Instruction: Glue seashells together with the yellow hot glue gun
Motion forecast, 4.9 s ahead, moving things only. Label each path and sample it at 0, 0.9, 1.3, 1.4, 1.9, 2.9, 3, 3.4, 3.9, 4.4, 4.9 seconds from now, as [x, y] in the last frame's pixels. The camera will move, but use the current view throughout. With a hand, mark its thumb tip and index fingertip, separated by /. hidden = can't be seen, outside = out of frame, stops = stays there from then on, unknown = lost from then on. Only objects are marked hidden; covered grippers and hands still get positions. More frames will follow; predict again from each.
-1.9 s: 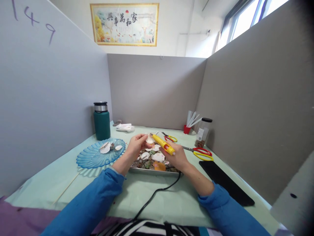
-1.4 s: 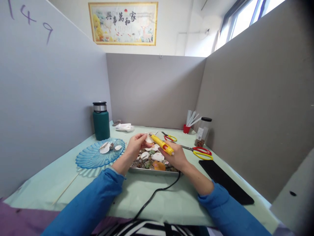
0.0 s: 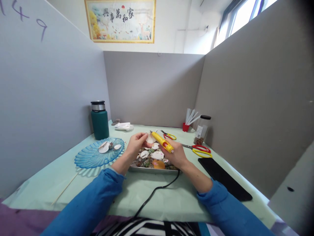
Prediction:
yellow hot glue gun: [163, 143] [160, 150] [158, 157] stops
white seashell piece: [151, 139] [149, 137] [156, 142] [156, 143] [156, 143] [158, 142] [158, 143] [158, 144] [158, 146] [157, 146] [155, 146]
left hand: [150, 134]/[149, 137] [148, 133]/[147, 136] [155, 138]/[154, 140] [156, 139]/[155, 141] [154, 138]/[155, 141] [156, 142]/[157, 138] [157, 143]/[157, 139] [158, 145]/[157, 142] [159, 144]/[158, 146] [157, 143]/[158, 144] [156, 141]/[157, 142]
right hand: [160, 146]/[162, 147] [161, 158]/[162, 150] [163, 140]/[163, 141] [162, 140]/[163, 143] [162, 142]/[163, 145] [163, 143]/[163, 146] [163, 143]/[163, 145] [162, 144]/[164, 148] [162, 142]/[162, 140] [161, 143]/[161, 144] [160, 144]/[160, 146]

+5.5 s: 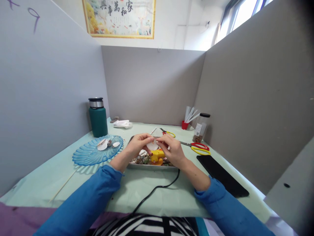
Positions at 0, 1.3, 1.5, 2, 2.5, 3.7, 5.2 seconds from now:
left hand: [154, 139]/[155, 141] [156, 140]/[156, 140] [155, 141]/[155, 142] [156, 141]/[157, 139] [155, 141]/[157, 133] [156, 140]/[156, 139] [157, 141]/[158, 139]

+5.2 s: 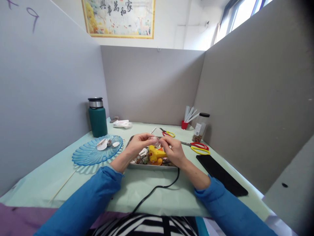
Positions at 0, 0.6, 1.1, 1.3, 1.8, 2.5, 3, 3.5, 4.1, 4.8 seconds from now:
yellow hot glue gun: [156, 153] [156, 154] [170, 123] [175, 121] [170, 127] [168, 130] [166, 132] stops
white seashell piece: [156, 141] [145, 132] [146, 130] [145, 131] [156, 136] [154, 137] [146, 135] [143, 133] stops
left hand: [156, 141]/[157, 139] [146, 129]/[147, 130] [146, 129]/[147, 128] [149, 133]/[150, 130] [156, 141]/[160, 135] [155, 142]/[155, 132] [149, 134]/[148, 133] [146, 132]/[143, 131] stops
right hand: [161, 141]/[160, 146] [160, 157]/[160, 149] [172, 129]/[170, 130] [176, 126]/[173, 128] [163, 135]/[165, 135] [160, 138]/[162, 136] [160, 139]/[161, 139] stops

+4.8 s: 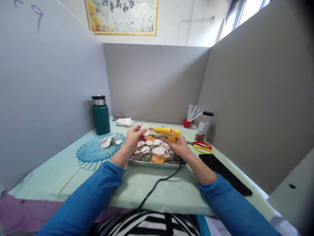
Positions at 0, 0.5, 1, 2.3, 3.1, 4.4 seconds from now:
yellow hot glue gun: [168, 132] [167, 133] [168, 132] [168, 132] [165, 137] [160, 152]
white seashell piece: [145, 130] [144, 129] [145, 130] [144, 129] [143, 129] [154, 141]
left hand: [148, 129]/[145, 128] [148, 128]/[145, 127] [149, 129]/[146, 128] [147, 128]/[145, 127] [145, 128]/[143, 127] [155, 134]/[156, 137]
right hand: [163, 138]/[163, 137] [162, 139]/[163, 137] [163, 138]/[163, 136] [163, 138]/[163, 137] [162, 143]/[165, 140] [161, 141]/[162, 146]

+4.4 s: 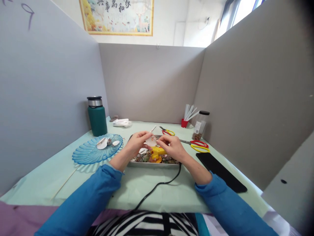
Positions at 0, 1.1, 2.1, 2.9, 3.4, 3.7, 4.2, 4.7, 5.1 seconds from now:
left hand: [152, 134]/[154, 137] [154, 135]/[155, 137] [155, 136]/[155, 139] [158, 141]/[156, 138] [157, 140]/[156, 140] [157, 140]/[157, 139] stops

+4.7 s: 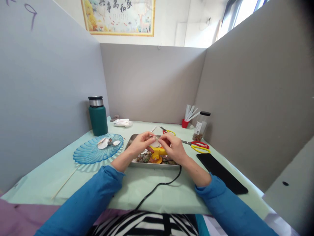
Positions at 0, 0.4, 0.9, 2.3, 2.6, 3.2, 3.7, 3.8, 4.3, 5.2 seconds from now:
right hand: [160, 140]/[160, 142] [160, 141]/[162, 146] [159, 142]/[164, 150] [158, 144]/[161, 150] [158, 145]/[161, 151] [159, 144]/[161, 149] [161, 142]/[157, 138] [161, 142]/[157, 138] [160, 143]/[156, 139] [161, 142]/[158, 137]

